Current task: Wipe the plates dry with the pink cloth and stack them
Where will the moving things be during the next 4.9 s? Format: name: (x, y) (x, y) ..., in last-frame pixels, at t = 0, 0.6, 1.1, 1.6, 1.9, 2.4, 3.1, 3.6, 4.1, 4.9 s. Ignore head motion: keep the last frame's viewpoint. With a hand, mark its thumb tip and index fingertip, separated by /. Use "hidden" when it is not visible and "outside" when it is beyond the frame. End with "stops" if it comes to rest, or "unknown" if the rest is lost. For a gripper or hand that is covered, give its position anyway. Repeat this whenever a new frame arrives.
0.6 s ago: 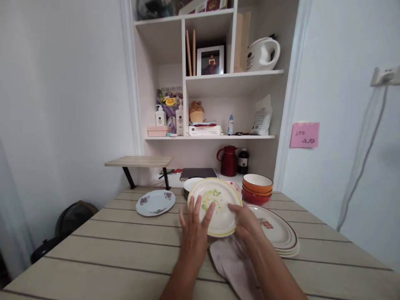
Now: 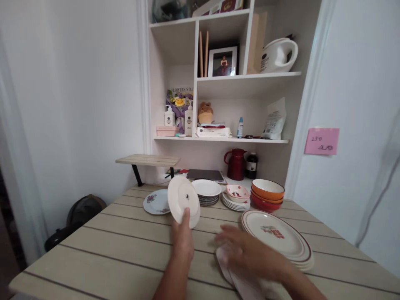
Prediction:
yellow-rimmed floral plate: (184, 202) (197, 204) (206, 210) (208, 214) (212, 212) (222, 226) (226, 230) (222, 225) (222, 225) (209, 217)
pink cloth: (241, 275) (235, 199) (210, 200) (219, 198) (196, 208) (229, 194) (218, 194) (232, 195) (195, 209) (227, 197)
left hand: (188, 209)/(185, 204) (194, 213)/(191, 203) (202, 218)/(202, 207) (204, 219)/(207, 211) (204, 220)/(202, 208) (216, 232)/(217, 219) (219, 233)/(221, 222) (216, 229)/(216, 218) (216, 230)/(213, 214) (203, 219)/(202, 209)
right hand: (229, 256)/(219, 237) (240, 189)/(247, 188) (208, 208)/(202, 199) (222, 205)/(216, 196) (204, 215)/(194, 212) (229, 202)/(222, 194) (222, 204)/(212, 198) (236, 204)/(226, 195) (201, 215)/(191, 213) (232, 203)/(223, 192)

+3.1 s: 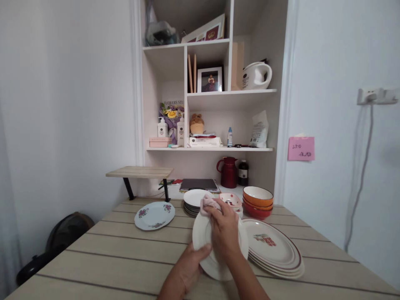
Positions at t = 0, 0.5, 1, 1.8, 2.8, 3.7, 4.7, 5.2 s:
yellow-rimmed floral plate: (219, 242) (215, 237) (215, 237) (203, 229) (174, 215) (204, 234) (208, 257) (197, 243)
pink cloth: (210, 205) (224, 205) (188, 222) (219, 207) (194, 225) (200, 214) (218, 218) (223, 222)
left hand: (212, 245)/(214, 233) (208, 242)/(210, 230) (209, 243)/(207, 226) (196, 232)/(195, 221) (173, 223)/(172, 214) (196, 232)/(196, 220) (192, 235)/(199, 231) (169, 223)/(182, 213)
right hand: (214, 215)/(205, 209) (228, 214)/(219, 205) (194, 228)/(184, 226) (224, 213)/(215, 202) (195, 232)/(188, 228) (204, 223)/(195, 220) (210, 221)/(213, 212) (214, 216)/(219, 215)

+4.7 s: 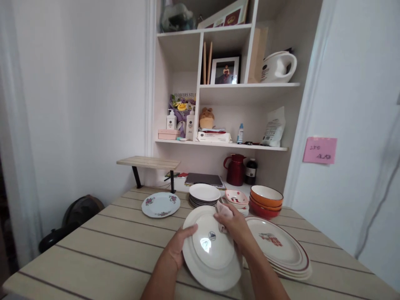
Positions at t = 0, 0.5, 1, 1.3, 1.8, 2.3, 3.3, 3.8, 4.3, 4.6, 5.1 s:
yellow-rimmed floral plate: (212, 247) (202, 233) (205, 217) (210, 221) (222, 234) (213, 227) (176, 211) (185, 204) (207, 215) (233, 205) (233, 207)
pink cloth: (224, 212) (229, 216) (230, 213) (226, 203) (200, 216) (226, 203) (184, 246) (206, 251) (206, 251) (206, 251) (204, 244)
left hand: (198, 226)/(204, 223) (176, 212)/(188, 204) (203, 221)/(198, 208) (207, 227)/(206, 213) (214, 235)/(210, 211) (209, 231)/(209, 217) (178, 212)/(188, 212) (189, 217)/(187, 204) (196, 231)/(210, 213) (193, 216)/(185, 207) (206, 233)/(200, 231)
right hand: (216, 215)/(219, 206) (220, 210)/(225, 210) (225, 208)/(227, 206) (223, 205)/(225, 195) (198, 221)/(189, 212) (222, 206)/(221, 193) (187, 232)/(179, 242) (219, 201)/(204, 203) (213, 215)/(208, 208) (236, 211)/(240, 206) (238, 213)/(240, 208)

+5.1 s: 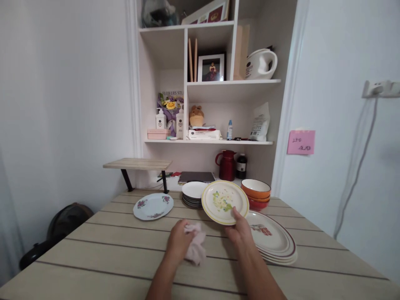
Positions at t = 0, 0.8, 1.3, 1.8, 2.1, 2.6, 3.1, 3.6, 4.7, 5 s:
yellow-rimmed floral plate: (225, 203) (195, 225) (194, 221) (192, 233) (198, 221) (188, 233) (202, 214) (185, 233) (198, 213) (194, 222)
pink cloth: (195, 243) (187, 225) (205, 223) (182, 216) (196, 218) (195, 221) (202, 224) (187, 215) (186, 216) (169, 212)
left hand: (199, 231)/(193, 230) (179, 213)/(173, 202) (200, 231)/(204, 220) (180, 219)/(181, 213) (193, 226)/(196, 222) (194, 224)/(197, 209) (200, 228)/(204, 215) (183, 217)/(185, 203) (187, 222)/(184, 210) (168, 215)/(162, 206)
right hand: (230, 208)/(232, 203) (205, 214)/(196, 216) (209, 208)/(197, 213) (205, 210)/(190, 216) (214, 207)/(201, 207) (204, 209)/(188, 215) (222, 202)/(206, 201) (201, 207)/(184, 210) (217, 202)/(206, 200) (208, 204)/(197, 206)

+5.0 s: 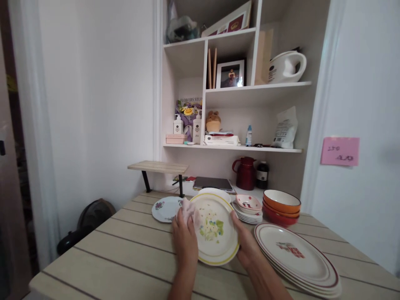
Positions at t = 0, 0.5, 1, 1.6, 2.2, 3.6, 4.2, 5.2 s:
yellow-rimmed floral plate: (212, 229) (211, 236) (204, 241) (215, 226) (225, 214) (211, 230) (215, 220) (208, 225)
pink cloth: (191, 215) (193, 215) (208, 216) (232, 236) (219, 221) (229, 241) (222, 226) (208, 219)
left hand: (186, 218)/(180, 209) (191, 218)/(188, 204) (201, 220)/(207, 204) (224, 244)/(244, 237) (218, 235)/(224, 216) (228, 244)/(231, 224) (223, 245)/(233, 239) (220, 242)/(218, 225)
right hand: (229, 212)/(216, 212) (225, 213)/(212, 214) (221, 213)/(206, 212) (236, 208)/(219, 209) (249, 207)/(233, 202) (228, 213)/(216, 216) (235, 206)/(222, 208) (226, 210)/(215, 209)

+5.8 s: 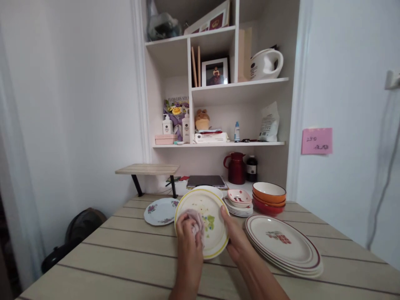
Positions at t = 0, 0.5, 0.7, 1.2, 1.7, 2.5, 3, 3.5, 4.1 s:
yellow-rimmed floral plate: (202, 224) (193, 240) (195, 238) (191, 243) (199, 229) (201, 238) (213, 236) (213, 232) (208, 243)
pink cloth: (193, 223) (189, 214) (201, 219) (197, 218) (209, 225) (203, 224) (192, 224) (221, 250) (214, 233)
left hand: (193, 233)/(197, 226) (202, 233)/(207, 223) (206, 237)/(212, 235) (200, 234)/(204, 214) (210, 241)/(222, 231) (202, 236)/(216, 222) (198, 237)/(207, 224) (223, 263)/(237, 250) (214, 247)/(230, 233)
right hand: (219, 206)/(208, 207) (210, 211)/(197, 212) (212, 210)/(197, 213) (208, 211)/(194, 214) (218, 207)/(202, 210) (218, 218)/(203, 221) (231, 221)/(213, 220) (235, 219)/(216, 221) (229, 221)/(210, 224)

